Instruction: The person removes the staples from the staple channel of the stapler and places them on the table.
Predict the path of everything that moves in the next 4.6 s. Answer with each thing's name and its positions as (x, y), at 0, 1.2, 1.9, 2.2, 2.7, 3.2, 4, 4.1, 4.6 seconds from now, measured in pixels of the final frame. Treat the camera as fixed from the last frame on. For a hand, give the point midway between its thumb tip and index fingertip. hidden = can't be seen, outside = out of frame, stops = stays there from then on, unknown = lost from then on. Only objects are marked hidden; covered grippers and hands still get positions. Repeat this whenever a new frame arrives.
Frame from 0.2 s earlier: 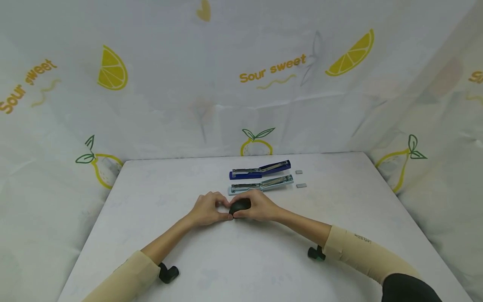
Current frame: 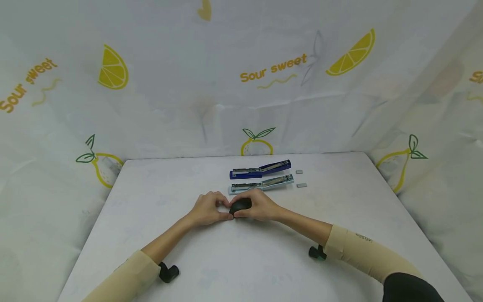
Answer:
black stapler: (243, 206) (246, 206) (252, 208) (253, 208) (261, 208) (265, 207) (265, 207) (265, 207) (261, 210)
right hand: (238, 211) (239, 207) (257, 196) (266, 194) (291, 194) (303, 200) (290, 195) (283, 196) (260, 202)

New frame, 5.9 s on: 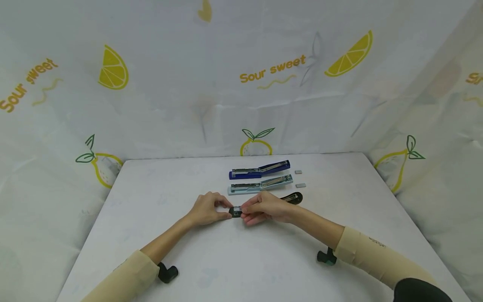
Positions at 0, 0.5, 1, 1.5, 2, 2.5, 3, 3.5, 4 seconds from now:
silver staple strip: (239, 209) (238, 210) (237, 209) (237, 209) (236, 209) (244, 202) (270, 181) (298, 178) (312, 192)
right hand: (247, 212) (247, 212) (245, 211) (243, 212) (243, 211) (251, 202) (280, 182) (309, 179) (321, 193)

